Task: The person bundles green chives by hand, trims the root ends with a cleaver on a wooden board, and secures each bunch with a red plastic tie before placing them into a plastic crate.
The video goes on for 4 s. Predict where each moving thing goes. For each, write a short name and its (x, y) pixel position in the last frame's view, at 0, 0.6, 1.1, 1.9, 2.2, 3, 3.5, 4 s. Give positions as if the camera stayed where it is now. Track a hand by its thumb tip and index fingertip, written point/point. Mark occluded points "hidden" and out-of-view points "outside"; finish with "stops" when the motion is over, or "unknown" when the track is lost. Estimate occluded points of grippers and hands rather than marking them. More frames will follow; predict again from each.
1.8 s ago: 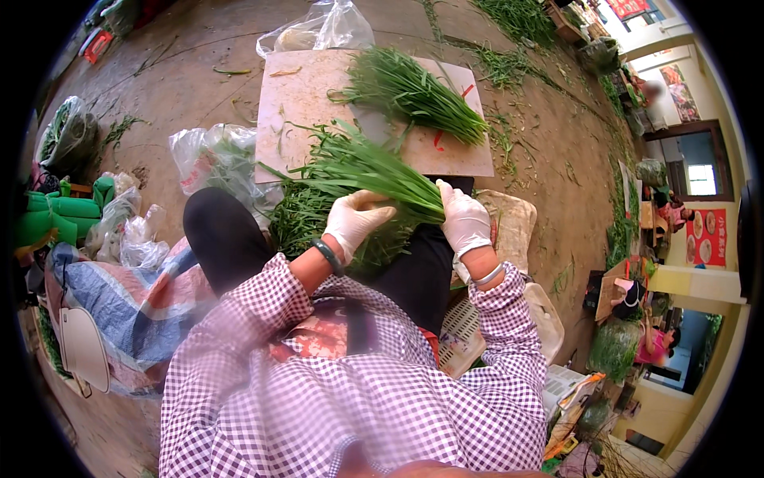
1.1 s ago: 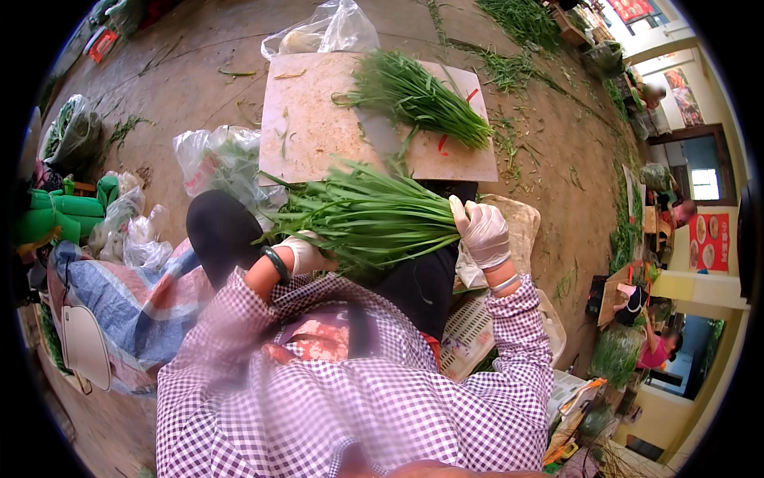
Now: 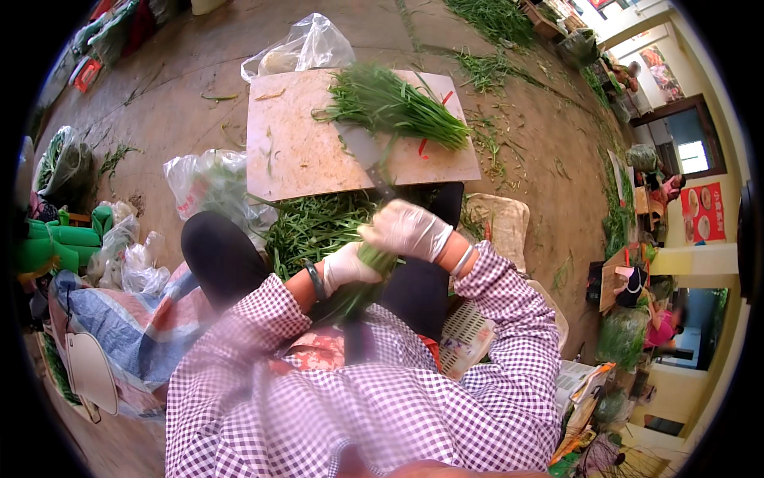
handful of green chives: (362, 275) (366, 263) (349, 260) (332, 219) (317, 191) (424, 110) (424, 112) hidden
left hand: (382, 282)/(392, 261) (372, 281)/(387, 257) (361, 269)/(371, 245) (338, 211)/(331, 181) (281, 140)/(277, 110) (424, 124)/(434, 113) (424, 128)/(438, 115) (415, 132)/(433, 108)
right hand: (386, 228)/(376, 222) (376, 176)/(358, 173) (370, 217)/(387, 177) (344, 274)/(360, 217) (409, 266)/(403, 248) (459, 191)/(460, 179) (460, 187)/(464, 171) (432, 129)/(441, 111)

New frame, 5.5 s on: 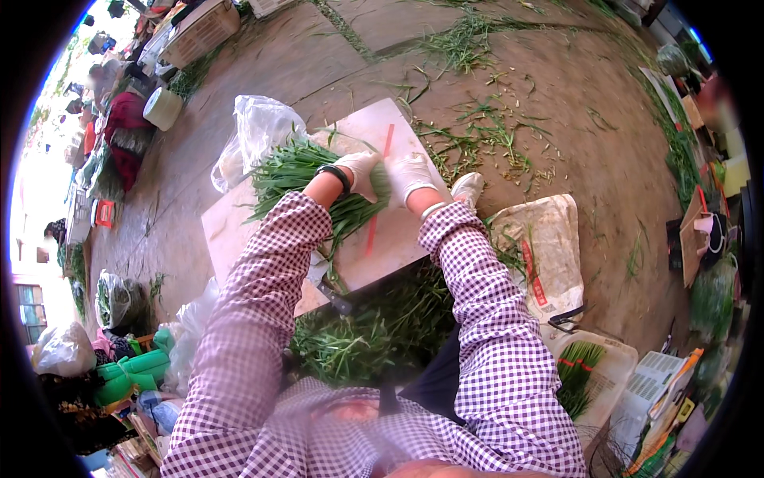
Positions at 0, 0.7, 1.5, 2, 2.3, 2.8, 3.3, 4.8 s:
small bunch of green chives: hidden hidden hidden (343, 168) (340, 171) (336, 162) (198, 182) (146, 272)
left hand: (374, 199)/(381, 162) (378, 202)/(378, 151) (390, 199)/(361, 146) (399, 176)/(388, 159) (392, 172)/(388, 157) (380, 163)/(379, 145) (244, 180)/(240, 169) (188, 265)/(192, 265)
right hand: (396, 172)/(391, 163) (411, 188)/(405, 161) (394, 162)/(397, 154) (405, 173)/(408, 146) (408, 181)/(419, 160) (389, 210)/(397, 157) (398, 209)/(404, 154) (399, 209)/(406, 153)

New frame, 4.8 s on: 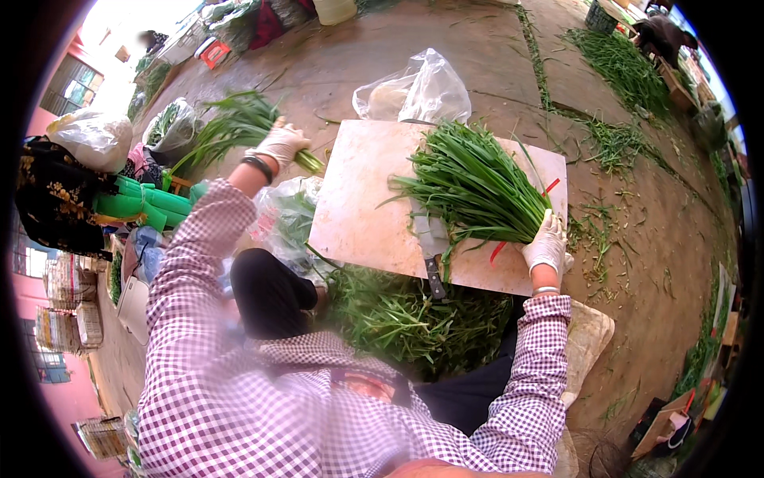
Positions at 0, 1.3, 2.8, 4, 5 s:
large bunch of green chives: (477, 188) (479, 186) (491, 187) (492, 189) (499, 192)
small bunch of green chives: (253, 129) (354, 162) stops
left hand: (301, 154)/(304, 156) (321, 215)/(316, 216) (497, 231)/(538, 198) (502, 230)/(531, 200) (497, 230)/(528, 201)
right hand: (519, 245)/(554, 209) (518, 244)/(550, 209) (585, 245)/(578, 231) (567, 238)/(566, 241) (568, 236)/(572, 225)

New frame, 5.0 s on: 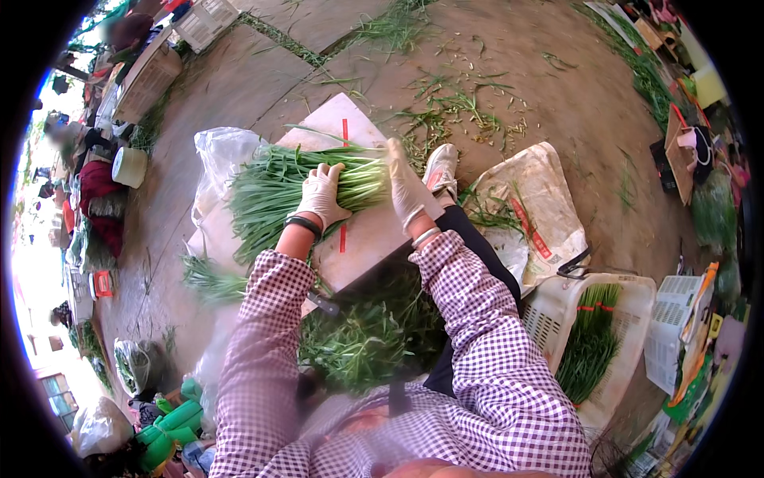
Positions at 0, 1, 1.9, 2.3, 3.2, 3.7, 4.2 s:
large bunch of green chives: (306, 194) (299, 195) (282, 191) (286, 195) (278, 195) (284, 191) (305, 191)
left hand: (345, 213)/(341, 165) (343, 202)/(337, 162) (342, 192)/(339, 169) (328, 209)/(329, 160) (340, 208)/(339, 149) (342, 214)/(344, 164) (338, 207)/(337, 166)
right hand: (387, 157)/(390, 139) (350, 157)/(348, 151) (360, 166)/(356, 158) (365, 174)/(360, 162) (358, 194)/(355, 162) (363, 183)/(357, 162) (375, 143)/(374, 127)

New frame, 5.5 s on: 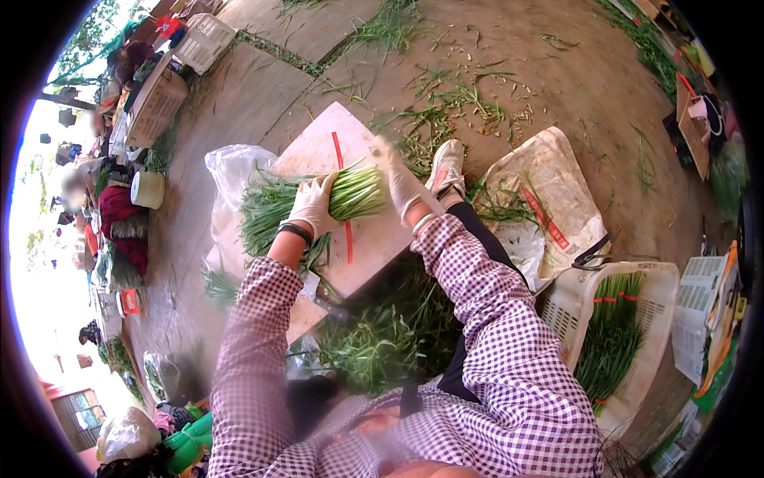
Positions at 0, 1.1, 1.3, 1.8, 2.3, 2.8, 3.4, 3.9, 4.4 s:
large bunch of green chives: (308, 207) (289, 207) (287, 209) (285, 212) (292, 213) (302, 214) stops
left hand: (342, 219)/(338, 171) (347, 216)/(341, 162) (347, 216)/(343, 177) (344, 200)/(340, 175) (350, 220)/(340, 177) (350, 208)/(340, 185) (346, 201)/(341, 188) (354, 211)/(346, 175) (353, 217)/(347, 175)
right hand: (389, 145)/(377, 137) (366, 207)/(350, 164) (369, 200)/(353, 166) (368, 210)/(340, 159) (363, 184)/(351, 169) (344, 160)/(357, 141) (327, 169)/(329, 165) (361, 224)/(351, 219) (355, 243)/(350, 239)

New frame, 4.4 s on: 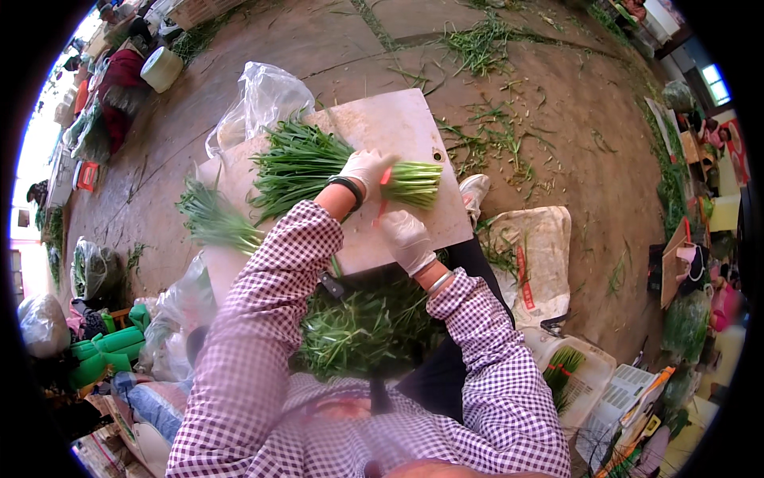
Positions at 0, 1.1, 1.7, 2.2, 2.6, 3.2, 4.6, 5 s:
large bunch of green chives: (334, 171) (329, 168) (329, 169) (328, 171) (330, 162) (334, 150) (328, 160) (327, 160)
red plastic tie: (384, 191) (385, 179) (386, 183) (385, 187) (386, 178) (390, 169) hidden hidden
left hand: (383, 199)/(397, 158) (389, 198)/(393, 161) (385, 184)/(391, 154) (384, 175)/(387, 168) (394, 154)/(394, 153) (399, 143)/(398, 142) (407, 165)/(405, 163) (417, 178)/(417, 174)
right hand: (383, 226)/(381, 220) (396, 184)/(396, 163) (390, 180)/(391, 177) (389, 175)/(391, 172) (390, 168)/(393, 168) (398, 149)/(400, 149) (384, 187)/(385, 187) (377, 189)/(380, 188)

